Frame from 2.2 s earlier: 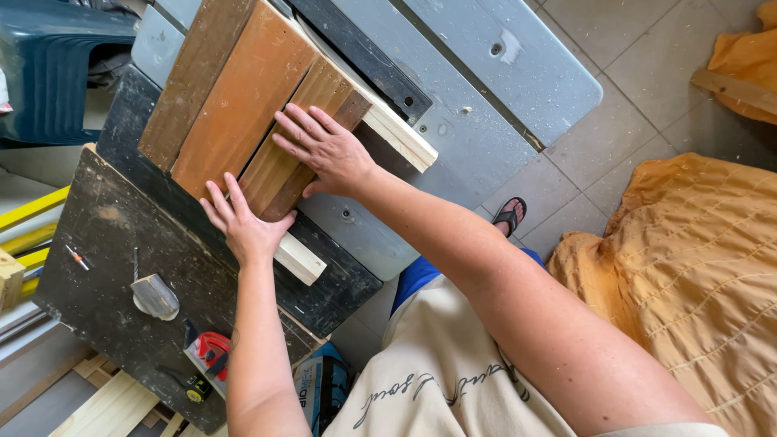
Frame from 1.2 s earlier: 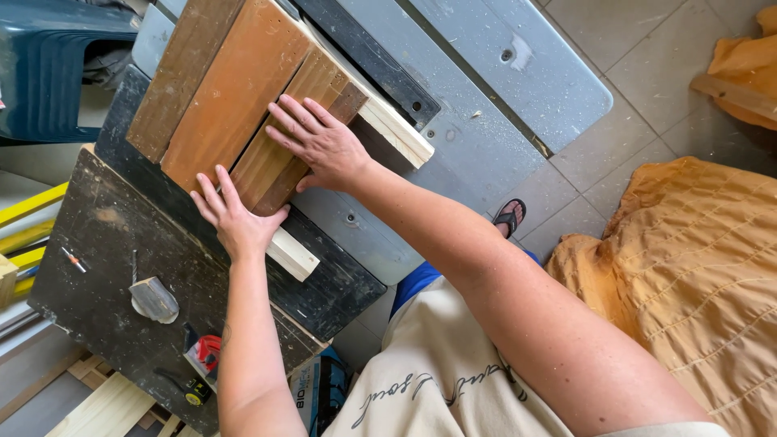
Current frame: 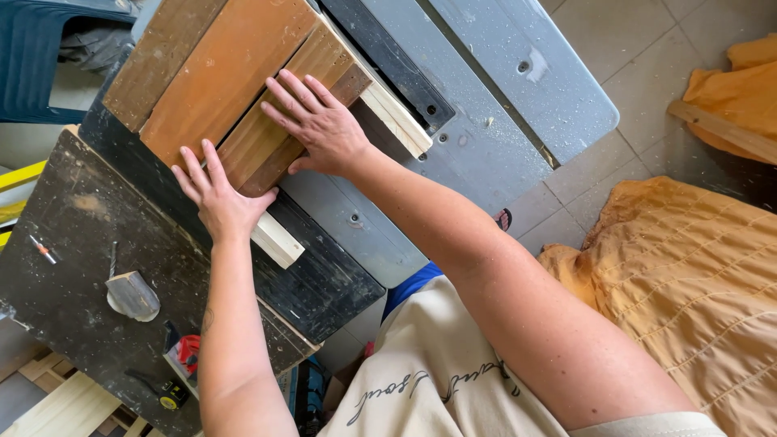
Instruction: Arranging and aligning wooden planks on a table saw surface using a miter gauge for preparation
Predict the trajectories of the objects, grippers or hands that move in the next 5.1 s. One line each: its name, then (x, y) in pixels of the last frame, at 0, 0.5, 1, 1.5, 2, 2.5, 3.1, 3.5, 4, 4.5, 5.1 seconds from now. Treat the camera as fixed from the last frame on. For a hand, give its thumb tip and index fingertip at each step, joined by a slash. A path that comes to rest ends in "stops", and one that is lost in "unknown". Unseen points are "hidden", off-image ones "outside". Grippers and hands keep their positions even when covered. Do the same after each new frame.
wooden panel of brown planks on pale rails: (239, 87) (231, 78) (230, 105) (262, 171) (279, 138) (280, 115) (268, 102) (260, 94) (253, 89) (249, 85) (243, 81)
left hand: (274, 190)/(203, 143) (267, 184)/(194, 137) (260, 202)/(189, 162) (291, 255)/(226, 228) (307, 233)/(240, 198) (309, 215)/(239, 176) (297, 207)/(228, 166) (292, 199)/(219, 158) (287, 195)/(213, 153) (284, 192)/(210, 149) (276, 191)/(204, 144)
right hand: (286, 177)/(259, 103) (279, 169)/(250, 95) (275, 197)/(243, 126) (306, 253)/(276, 194) (322, 226)/(294, 162) (322, 207)/(293, 139) (312, 196)/(281, 128) (306, 189)/(274, 119) (301, 184)/(268, 113) (297, 181)/(264, 111) (288, 174)/(259, 104)

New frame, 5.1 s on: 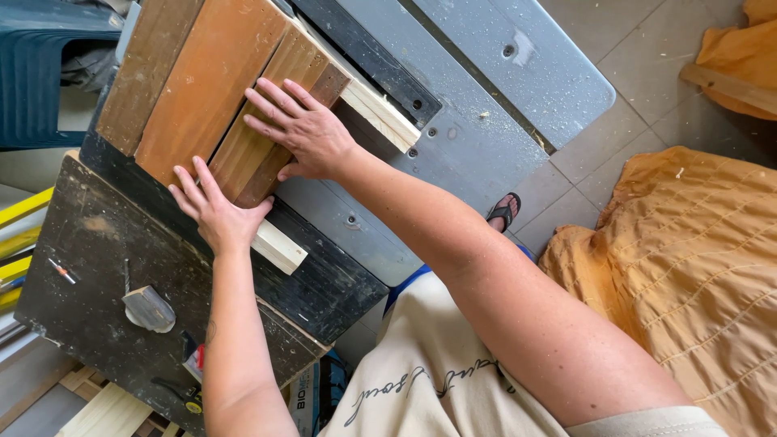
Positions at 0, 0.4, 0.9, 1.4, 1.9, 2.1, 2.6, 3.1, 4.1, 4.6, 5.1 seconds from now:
wooden panel of brown planks on pale rails: (223, 93) (219, 89) (215, 89) (213, 90) (209, 89) (206, 88) (199, 83) (193, 78) (178, 69) (167, 66) (183, 120)
left hand: (270, 199)/(193, 160) (268, 197)/(189, 157) (265, 193)/(186, 154) (264, 190)/(186, 151) (262, 188)/(183, 149) (261, 187)/(181, 147) (254, 181)/(173, 142) (250, 177)/(166, 136) (238, 167)/(153, 125) (230, 162)/(145, 118) (232, 207)/(159, 173)
right hand: (277, 182)/(241, 116) (273, 180)/(237, 113) (268, 176)/(236, 111) (260, 177)/(236, 109) (258, 175)/(233, 107) (257, 173)/(231, 106) (249, 168)/(224, 99) (244, 163)/(217, 93) (232, 152)/(203, 81) (224, 146)/(193, 73) (230, 201)/(206, 130)

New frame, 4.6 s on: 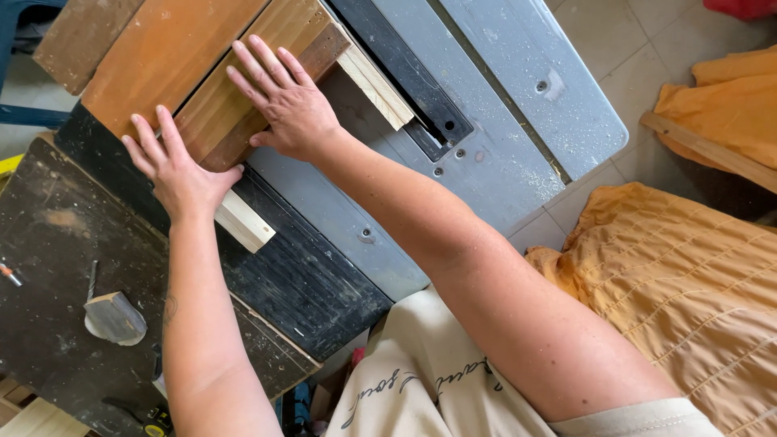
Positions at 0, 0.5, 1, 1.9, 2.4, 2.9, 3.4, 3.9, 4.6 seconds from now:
wooden panel of brown planks on pale rails: (194, 57) (202, 116) (242, 208) (254, 199) (276, 181) (288, 154) (289, 134) (285, 131) (282, 128)
left hand: (242, 163)/(158, 109) (237, 211)/(166, 169) (268, 282)/(208, 258) (281, 281)/(214, 273) (291, 270)/(233, 257) (305, 244)/(243, 230) (303, 235)/(242, 220) (302, 232)/(241, 217) (295, 230)/(235, 214)
right hand: (247, 147)/(225, 68) (244, 205)/(230, 129) (327, 306)/(312, 270) (398, 291)/(388, 272) (333, 254)/(312, 213) (340, 221)/(323, 175) (339, 211)/(321, 163) (338, 207)/(319, 158) (337, 206)/(317, 156)

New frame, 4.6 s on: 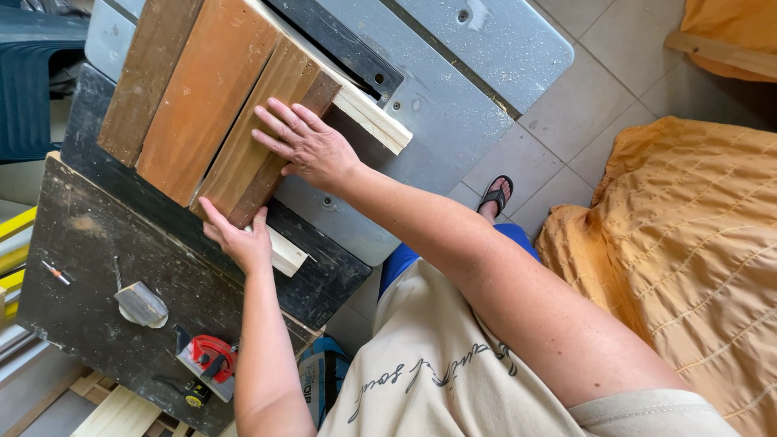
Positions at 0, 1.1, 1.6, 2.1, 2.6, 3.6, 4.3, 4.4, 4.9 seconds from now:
wooden panel of brown planks on pale rails: (222, 112) (195, 91) (201, 133) (233, 207) (233, 173) (209, 101) (197, 87) (195, 85) (184, 78)
left hand: (266, 209)/(203, 199) (244, 189)/(179, 179) (241, 228)/(182, 217) (281, 292)/(231, 299) (284, 277)/(245, 282) (269, 229)/(224, 229) (260, 221)/(215, 222) (259, 220)/(213, 221) (249, 215)/(203, 216)
right hand: (284, 178)/(249, 131) (257, 154)/(220, 105) (268, 202)/(231, 152) (385, 261)/(374, 254) (303, 262)/(258, 224) (262, 187)/(219, 126) (252, 176)/(207, 113) (251, 174)/(204, 111) (239, 168)/(192, 103)

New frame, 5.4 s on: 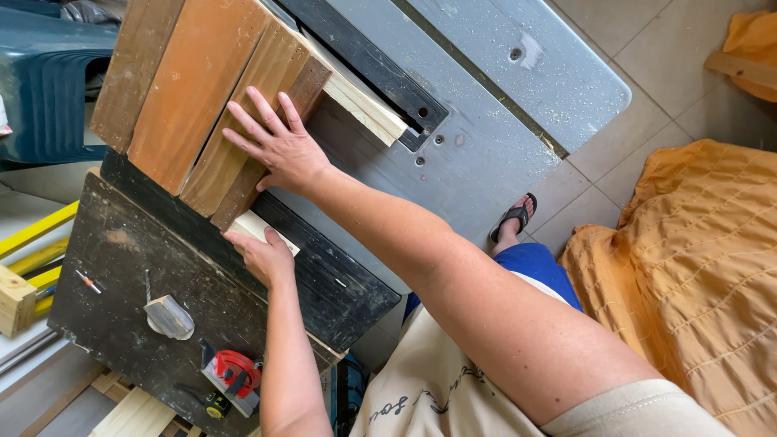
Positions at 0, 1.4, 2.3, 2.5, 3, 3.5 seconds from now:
wooden panel of brown planks on pale rails: (214, 100) (195, 95) (179, 85) (172, 81) (219, 188) (268, 257)
left hand: (269, 232)/(226, 233) (251, 220)/(209, 227) (240, 212)/(197, 218) (236, 207)/(194, 214) (276, 289)/(237, 293) (316, 337)/(279, 339)
right hand: (264, 192)/(221, 129) (244, 182)/(200, 117) (231, 172)/(186, 105) (226, 166)/(179, 100) (280, 255)/(234, 214) (417, 285)/(413, 250)

